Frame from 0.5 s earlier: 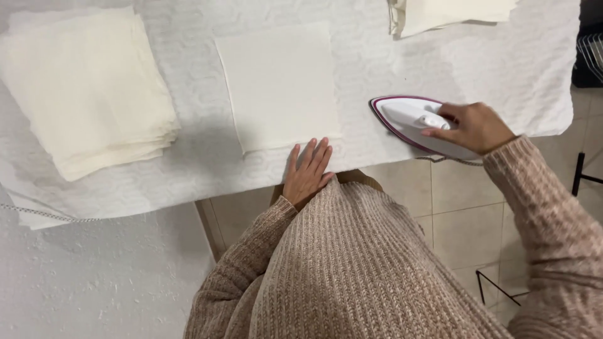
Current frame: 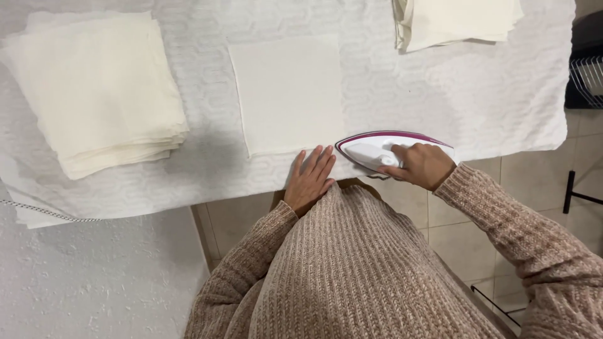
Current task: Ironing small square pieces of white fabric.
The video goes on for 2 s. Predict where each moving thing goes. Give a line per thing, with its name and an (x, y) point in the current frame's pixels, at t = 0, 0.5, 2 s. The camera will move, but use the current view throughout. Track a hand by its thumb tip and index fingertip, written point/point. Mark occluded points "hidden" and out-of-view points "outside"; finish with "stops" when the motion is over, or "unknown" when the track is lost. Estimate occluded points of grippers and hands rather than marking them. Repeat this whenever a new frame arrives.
white and purple clothes iron: (391, 153) (364, 151) (329, 145)
left hand: (334, 174)/(334, 152) (261, 154)/(248, 144) (264, 145)/(250, 144)
right hand: (383, 170)/(393, 153) (354, 167)/(367, 151) (318, 164)/(331, 145)

